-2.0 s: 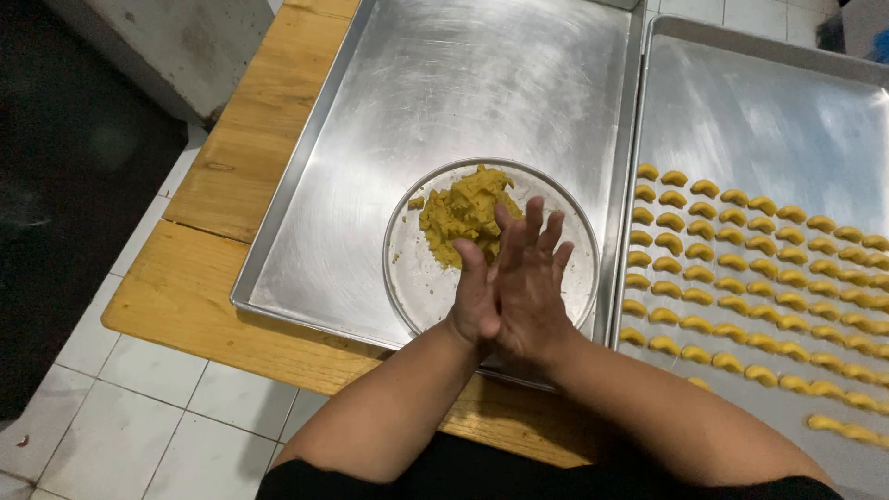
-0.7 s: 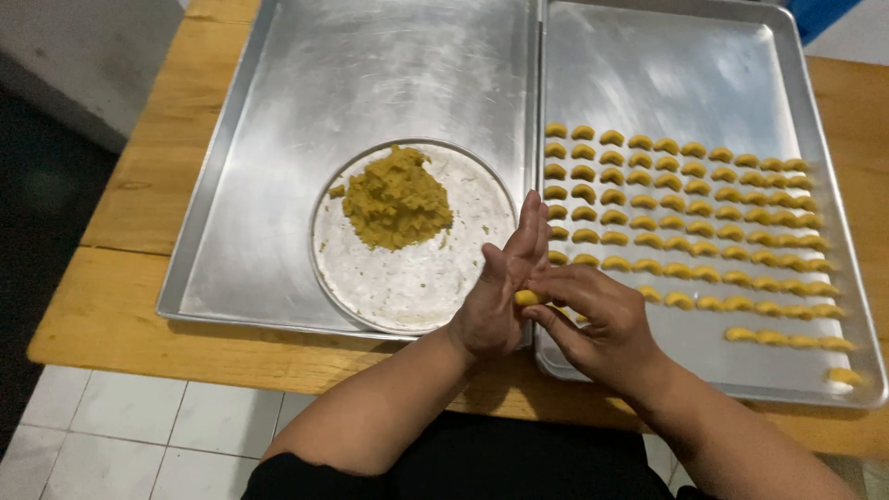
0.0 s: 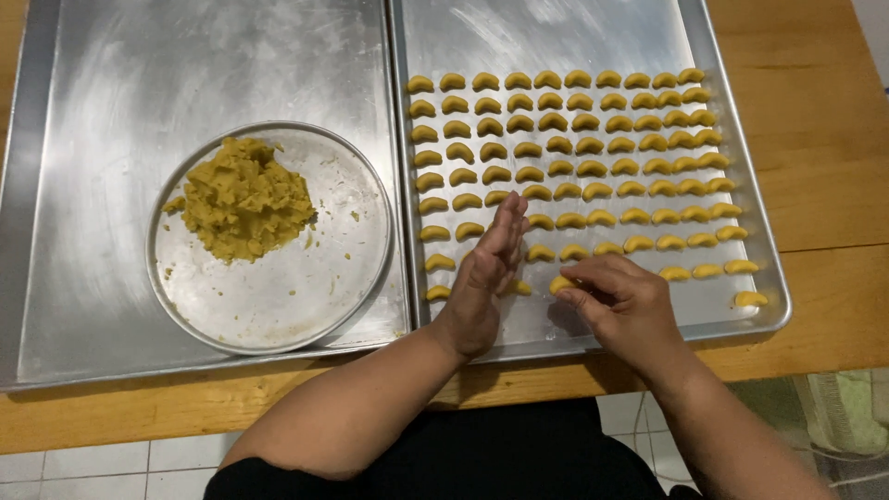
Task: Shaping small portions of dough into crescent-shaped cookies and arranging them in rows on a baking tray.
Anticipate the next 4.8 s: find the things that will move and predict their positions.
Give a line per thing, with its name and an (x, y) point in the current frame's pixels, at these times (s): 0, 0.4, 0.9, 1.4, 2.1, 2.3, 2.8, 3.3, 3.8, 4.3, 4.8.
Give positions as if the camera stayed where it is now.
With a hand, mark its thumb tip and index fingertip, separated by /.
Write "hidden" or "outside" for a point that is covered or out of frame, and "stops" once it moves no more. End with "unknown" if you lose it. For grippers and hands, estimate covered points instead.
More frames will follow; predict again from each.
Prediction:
small yellow dough piece: (561, 285) (547, 274) (543, 278) hidden hidden hidden hidden hidden hidden hidden hidden
small yellow dough piece: hidden hidden hidden hidden hidden hidden (252, 223) (218, 236) (201, 248) (202, 256) hidden
left hand: (476, 251)/(509, 199) (474, 239)/(493, 191) (481, 238)/(495, 194) (393, 228)/(399, 188) (147, 191)/(150, 167) (162, 190)/(167, 169) (171, 190)/(246, 162) (153, 182)/(213, 151) (91, 204)/(204, 147) (132, 198)/(233, 155) (98, 216)/(169, 169)
right hand: (558, 285)/(563, 265) (544, 286)/(544, 271) (549, 292)/(553, 274) (487, 287)/(481, 263) (268, 209)/(251, 198) (281, 217)/(281, 211) (265, 221)/(256, 203) (303, 206)/(284, 197) (290, 189)/(294, 185) (203, 259)/(195, 252) (159, 350)/(84, 239)

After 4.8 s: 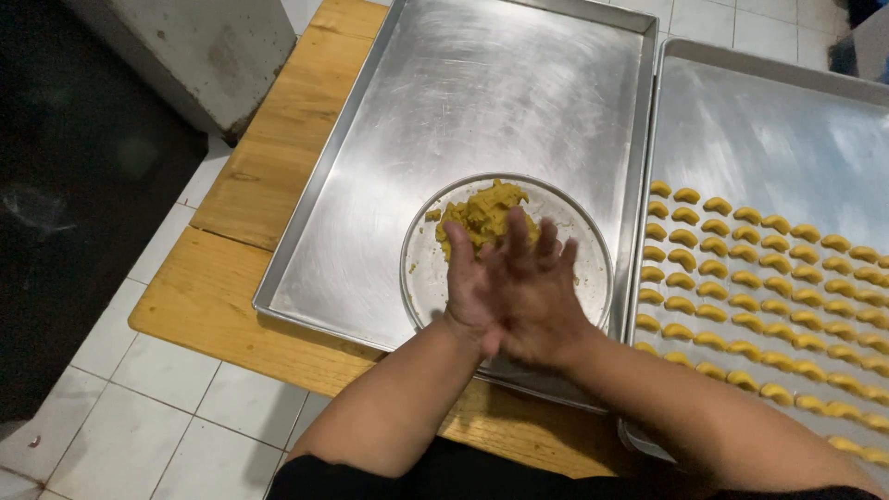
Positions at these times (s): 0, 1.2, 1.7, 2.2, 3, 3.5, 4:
small yellow dough piece: hidden (501, 264) (479, 263) hidden hidden hidden hidden
left hand: (443, 220)/(524, 206) (467, 208)/(512, 204) (413, 207)/(487, 178) (455, 225)/(561, 198) (468, 235)/(557, 215) (468, 235)/(541, 220) (474, 228)/(577, 231)
right hand: (478, 351)/(480, 246) (501, 259)/(497, 244) (535, 235)/(516, 226) (507, 305)/(527, 202) (479, 398)/(485, 278) (494, 380)/(516, 261) (501, 360)/(532, 241)

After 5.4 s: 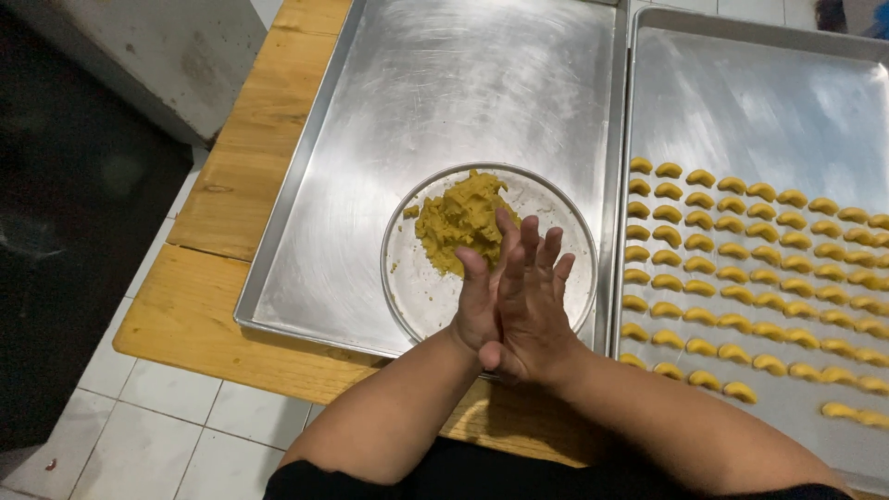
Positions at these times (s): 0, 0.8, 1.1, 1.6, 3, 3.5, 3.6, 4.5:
small yellow dough piece: hidden (648, 367) (784, 418) outside (864, 398) hidden hidden hidden
left hand: (451, 250)/(516, 205) (522, 272)/(592, 234) (671, 301)/(679, 243) (783, 339)/(765, 281) (790, 342)/(800, 321) (776, 322)/(787, 313) (776, 322)/(787, 313) (757, 310)/(771, 302)
right hand: (486, 369)/(518, 251) (596, 344)/(601, 326) (676, 372)/(678, 352) (792, 385)/(795, 362) (785, 399)/(795, 380) (752, 391)/(750, 378) (755, 393)/(752, 376) (764, 399)/(762, 377)

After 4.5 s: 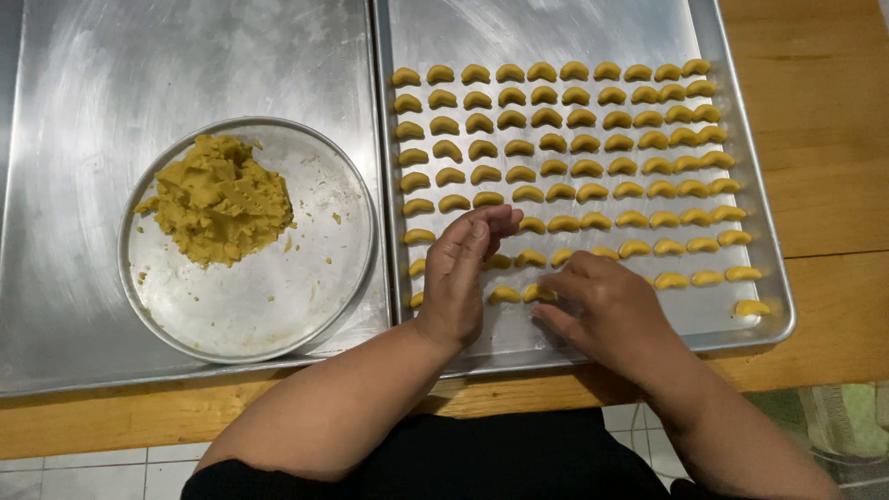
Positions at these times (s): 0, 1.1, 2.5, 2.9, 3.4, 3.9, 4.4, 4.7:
small yellow dough piece: hidden hidden (208, 268) hidden hidden hidden (212, 290) hidden
left hand: (479, 224)/(509, 207) (169, 218)/(187, 189) (170, 211)/(233, 177) (83, 231)/(184, 192) (95, 245)/(143, 209) (109, 240)/(175, 200) (97, 233)/(195, 188) (96, 242)/(184, 192)
right hand: (544, 306)/(541, 284) (377, 293)/(361, 276) (202, 281)/(200, 271) (111, 419)/(25, 302) (162, 432)/(48, 323) (209, 362)/(156, 240) (118, 196)/(155, 98) (167, 369)/(128, 224)

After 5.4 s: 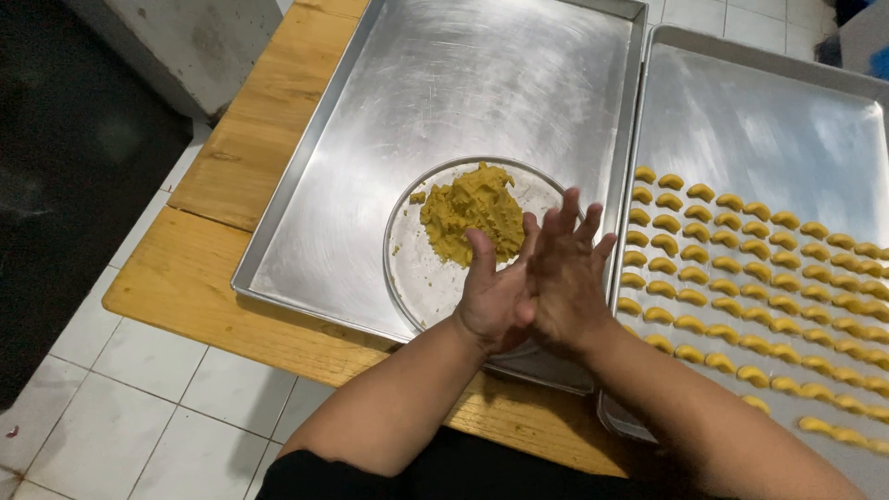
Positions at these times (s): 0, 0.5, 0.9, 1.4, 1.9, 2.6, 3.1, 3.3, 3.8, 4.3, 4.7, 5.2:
left hand: (455, 222)/(548, 197) (472, 230)/(560, 209) (463, 225)/(557, 211) (463, 237)/(548, 220) (465, 228)/(569, 216) (453, 228)/(536, 202) (464, 241)/(553, 213) (491, 244)/(581, 211) (491, 244)/(587, 228) (473, 222)/(585, 219) (460, 227)/(559, 215) (470, 384)/(482, 244)
right hand: (517, 318)/(549, 210) (523, 303)/(568, 199) (494, 358)/(531, 238) (502, 341)/(552, 233) (500, 339)/(552, 226) (499, 335)/(531, 226) (498, 360)/(521, 246) (515, 309)/(559, 185) (511, 322)/(551, 193) (499, 320)/(526, 204) (471, 353)/(488, 232) (493, 358)/(519, 232)

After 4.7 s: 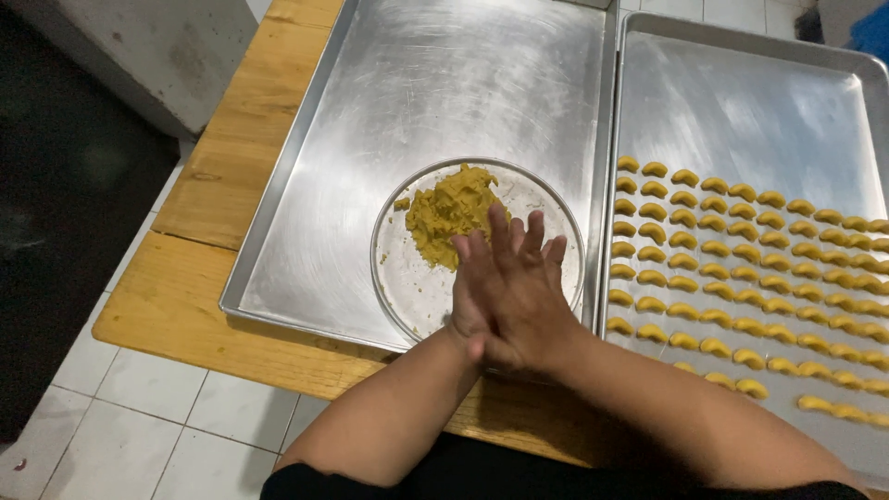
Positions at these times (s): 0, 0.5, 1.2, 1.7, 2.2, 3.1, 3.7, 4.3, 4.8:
small yellow dough piece: hidden hidden hidden hidden hidden (519, 294) (636, 361) (806, 400) (787, 394)
left hand: (441, 231)/(541, 212) (459, 390)/(462, 248) (451, 245)/(535, 203) (458, 257)/(536, 207) (452, 273)/(536, 208) (443, 242)/(523, 216) (614, 328)/(627, 256) (816, 395)/(762, 316) (814, 402)/(770, 321)
right hand: (461, 357)/(469, 234) (482, 361)/(499, 232) (503, 336)/(531, 220) (512, 317)/(550, 200) (507, 295)/(570, 188) (540, 295)/(543, 276) (635, 371)/(629, 353) (811, 404)/(819, 391) (793, 398)/(796, 387)

